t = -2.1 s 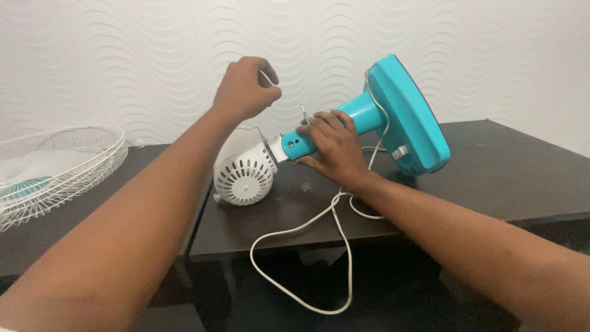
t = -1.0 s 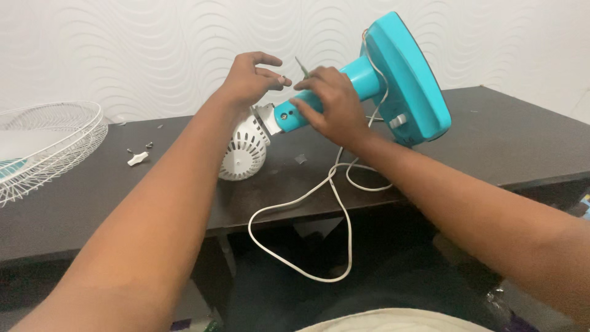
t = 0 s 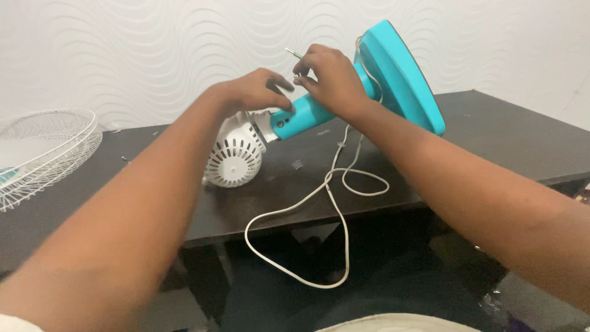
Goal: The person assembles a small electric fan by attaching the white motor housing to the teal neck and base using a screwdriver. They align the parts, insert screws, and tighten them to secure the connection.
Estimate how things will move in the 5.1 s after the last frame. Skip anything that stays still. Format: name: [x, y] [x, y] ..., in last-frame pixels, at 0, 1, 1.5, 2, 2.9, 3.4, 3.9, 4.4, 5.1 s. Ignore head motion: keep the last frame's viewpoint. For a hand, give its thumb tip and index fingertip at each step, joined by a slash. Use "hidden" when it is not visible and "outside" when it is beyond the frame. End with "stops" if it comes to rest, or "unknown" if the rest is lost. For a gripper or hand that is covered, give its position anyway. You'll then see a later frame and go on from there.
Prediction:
teal and white fan body: [323, 104] [335, 103] [327, 106] [325, 94] [307, 87] [312, 108] [315, 110] stops
green-handled screwdriver: [298, 55] [311, 42] [301, 37] [285, 42] [257, 52] [266, 58] [263, 68] [261, 74] [262, 76]
small metal screw: [298, 77] [309, 66] [298, 61] hidden hidden [267, 83] [265, 95] [268, 99] [270, 100]
left hand: [292, 110]/[291, 90] [285, 127]/[280, 123] [288, 132]/[279, 114] [281, 125]/[276, 104] [255, 103]/[256, 73] [257, 118]/[257, 109] [261, 112]/[262, 109] [265, 116]/[264, 114] [263, 121]/[261, 118]
right hand: [298, 81]/[298, 74] [306, 71]/[310, 63] [298, 67]/[301, 61] [288, 85]/[286, 85] [261, 75]/[258, 70] [271, 88]/[271, 81] [274, 98]/[271, 92] [276, 100]/[269, 96] [277, 100]/[266, 96]

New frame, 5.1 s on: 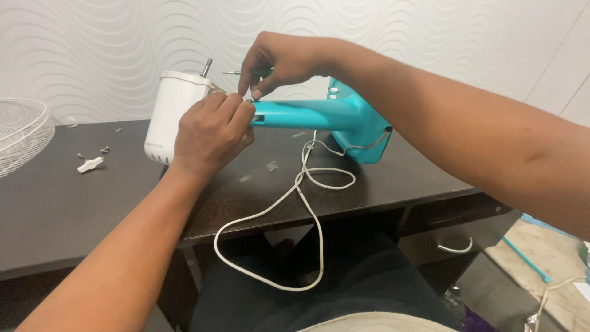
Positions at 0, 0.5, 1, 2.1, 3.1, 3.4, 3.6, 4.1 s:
right hand: [257, 99]/[245, 94] [258, 100]/[249, 97] [252, 99]/[255, 96] [249, 97]/[254, 94] [256, 102]/[250, 98] [248, 96]/[260, 95] [254, 100]/[246, 95] [253, 99]/[251, 95]

